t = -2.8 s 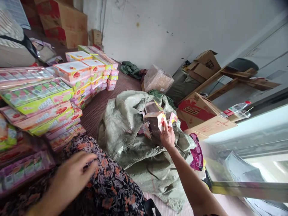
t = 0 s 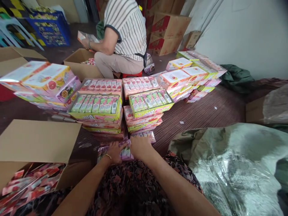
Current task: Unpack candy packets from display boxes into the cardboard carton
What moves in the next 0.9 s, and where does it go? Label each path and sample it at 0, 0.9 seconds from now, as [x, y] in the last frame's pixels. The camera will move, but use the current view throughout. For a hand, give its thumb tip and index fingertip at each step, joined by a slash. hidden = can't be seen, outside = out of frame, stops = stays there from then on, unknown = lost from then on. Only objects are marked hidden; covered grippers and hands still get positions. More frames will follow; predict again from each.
purple passion fruit candy display box: [118, 151] outside
right hand: [131, 143]/[132, 142] outside/[19, 205]

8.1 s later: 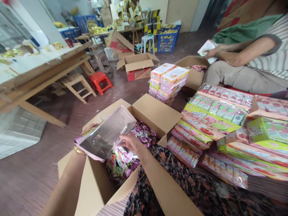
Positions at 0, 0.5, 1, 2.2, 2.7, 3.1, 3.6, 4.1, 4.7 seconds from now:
purple passion fruit candy display box: [106, 133] [113, 136] [218, 125] hidden hidden hidden hidden hidden hidden
pink and yellow grapefruit candy display box: [183, 151] [183, 151] [183, 151] [183, 151] [183, 151] [183, 151] [192, 139] [189, 139] [227, 149]
right hand: [118, 137]/[121, 134] [122, 143]/[126, 137] [208, 137]/[216, 128] unknown

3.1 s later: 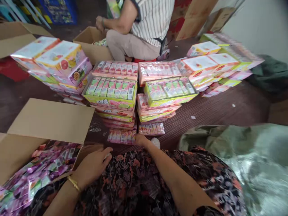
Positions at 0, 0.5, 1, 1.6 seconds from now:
pink and yellow grapefruit candy display box: [122, 137] [121, 136] [118, 138] [116, 155]
left hand: [110, 155]/[113, 152] [110, 160]/[116, 155] [110, 162]/[117, 157] [107, 160]/[112, 152]
right hand: [133, 143]/[133, 136] [122, 151]/[124, 135] [120, 151]/[121, 135] unknown

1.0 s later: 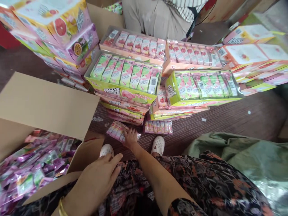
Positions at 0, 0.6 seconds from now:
pink and yellow grapefruit candy display box: [122, 132] [126, 163]
left hand: [116, 166]/[122, 157] [112, 163]/[117, 152]

